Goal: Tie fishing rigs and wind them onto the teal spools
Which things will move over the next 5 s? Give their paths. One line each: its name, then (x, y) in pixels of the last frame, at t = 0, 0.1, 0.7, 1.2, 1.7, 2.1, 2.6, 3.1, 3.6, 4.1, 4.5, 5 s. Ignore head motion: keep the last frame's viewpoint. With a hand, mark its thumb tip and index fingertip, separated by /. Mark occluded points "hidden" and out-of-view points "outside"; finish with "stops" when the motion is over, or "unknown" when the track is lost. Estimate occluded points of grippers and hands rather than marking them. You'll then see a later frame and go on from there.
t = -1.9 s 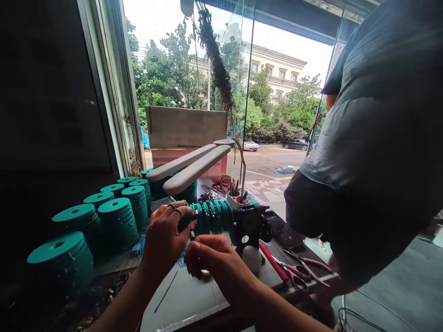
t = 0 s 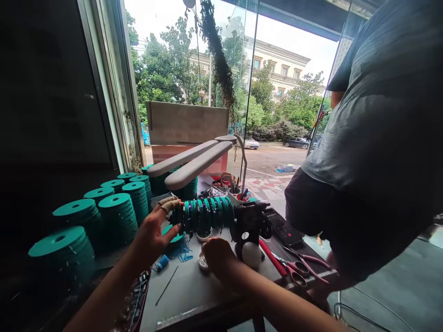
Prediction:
row of teal spools on a spindle: (202, 214) (202, 214) (197, 220) (196, 222) (197, 224) (198, 223) (198, 225) (201, 215) (204, 213) (205, 214) (200, 216) (200, 219)
left hand: (180, 221)/(183, 205) (180, 221)/(184, 206) (180, 215)/(184, 203) (180, 212)/(183, 203) (182, 211)/(183, 202) (182, 210)/(184, 203) (182, 210)/(185, 202) (183, 212)/(197, 201) (196, 215)/(196, 198) stops
right hand: (209, 259)/(205, 257) (209, 262)/(205, 260) (188, 209)/(185, 215) (181, 215)/(184, 215) (182, 217)/(184, 217) (183, 217)/(184, 217) (184, 220)/(188, 219) (214, 263)/(209, 262) (206, 259)/(202, 257) (207, 253)/(205, 258) (203, 207)/(199, 209) (199, 212)/(197, 213)

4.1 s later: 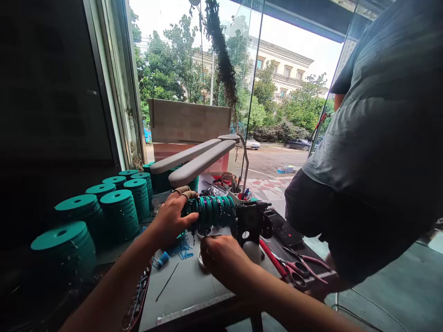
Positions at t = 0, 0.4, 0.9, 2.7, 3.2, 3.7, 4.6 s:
row of teal spools on a spindle: (206, 211) (201, 214) (201, 217) (210, 209) (213, 207) stops
left hand: (197, 212)/(198, 196) (197, 212)/(198, 196) (199, 212)/(198, 197) (208, 205)/(211, 193) (214, 207)/(213, 194) (215, 207)/(215, 193) (215, 214)/(219, 200)
right hand: (207, 251)/(205, 255) (204, 204)/(200, 206) (200, 209)/(199, 210) unknown

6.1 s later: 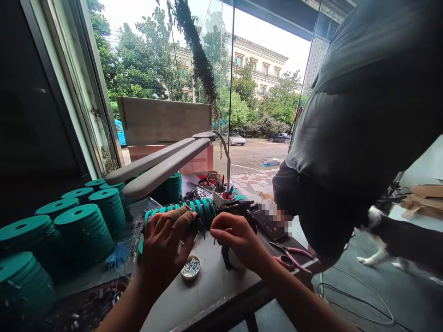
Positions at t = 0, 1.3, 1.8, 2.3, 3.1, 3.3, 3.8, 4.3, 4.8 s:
row of teal spools on a spindle: (184, 213) (183, 217) (183, 217) (183, 217) (186, 223) (183, 224) stops
left hand: (190, 230)/(195, 217) (202, 221)/(202, 226) (199, 220)/(203, 220) (191, 224)/(202, 216) (190, 212)/(200, 213) (189, 209)/(199, 209) (191, 208)/(198, 207) stops
right hand: (209, 235)/(211, 238) (203, 246)/(207, 249) (200, 248)/(204, 250) (195, 249)/(200, 255) (199, 221)/(200, 224) (198, 218)/(198, 220) (199, 217)/(197, 221) (197, 214)/(197, 215) (197, 215)/(197, 218)

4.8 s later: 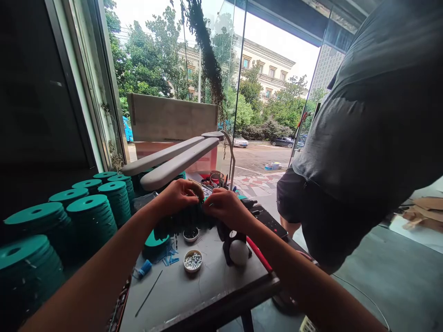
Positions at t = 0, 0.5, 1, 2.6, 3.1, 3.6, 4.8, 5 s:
left hand: (201, 202)/(204, 201) (202, 202)/(204, 200) (202, 201)/(204, 200) (197, 202)/(213, 198) (208, 207)/(216, 196) (209, 197)/(212, 191) (211, 198)/(215, 194) (212, 199)/(216, 194)

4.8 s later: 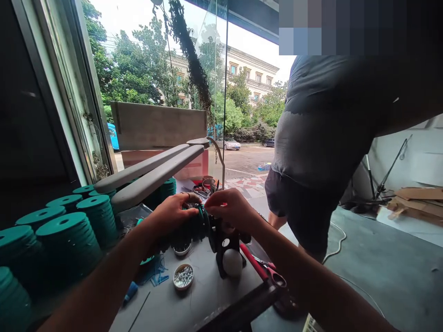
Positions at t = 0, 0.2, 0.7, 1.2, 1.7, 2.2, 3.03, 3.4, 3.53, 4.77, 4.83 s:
left hand: (199, 210)/(204, 204) (200, 210)/(205, 205) (201, 210)/(206, 205) (200, 209)/(205, 206) (202, 209)/(205, 205) (203, 209)/(205, 206) (202, 209)/(204, 205) (202, 209)/(205, 205) (203, 209)/(205, 204) (157, 239)/(163, 218) (159, 240)/(163, 218)
right hand: (207, 210)/(204, 211) (203, 212)/(204, 212) (202, 216)/(206, 216) (203, 211)/(204, 212) (203, 211)/(204, 211) (202, 212)/(204, 211) (208, 216)/(208, 216) (208, 217)/(209, 216) (208, 219)/(209, 217) (172, 288)/(169, 275) (172, 288)/(169, 276)

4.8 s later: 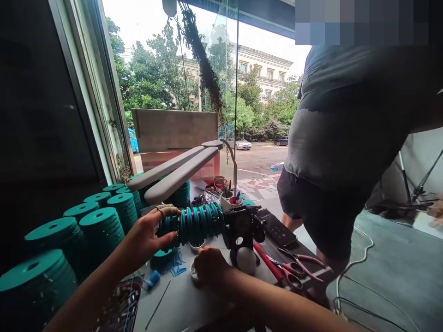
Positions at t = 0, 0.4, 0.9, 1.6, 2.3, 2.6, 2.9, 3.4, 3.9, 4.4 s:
left hand: (180, 232)/(183, 213) (179, 223)/(180, 212) (178, 216)/(180, 212) stops

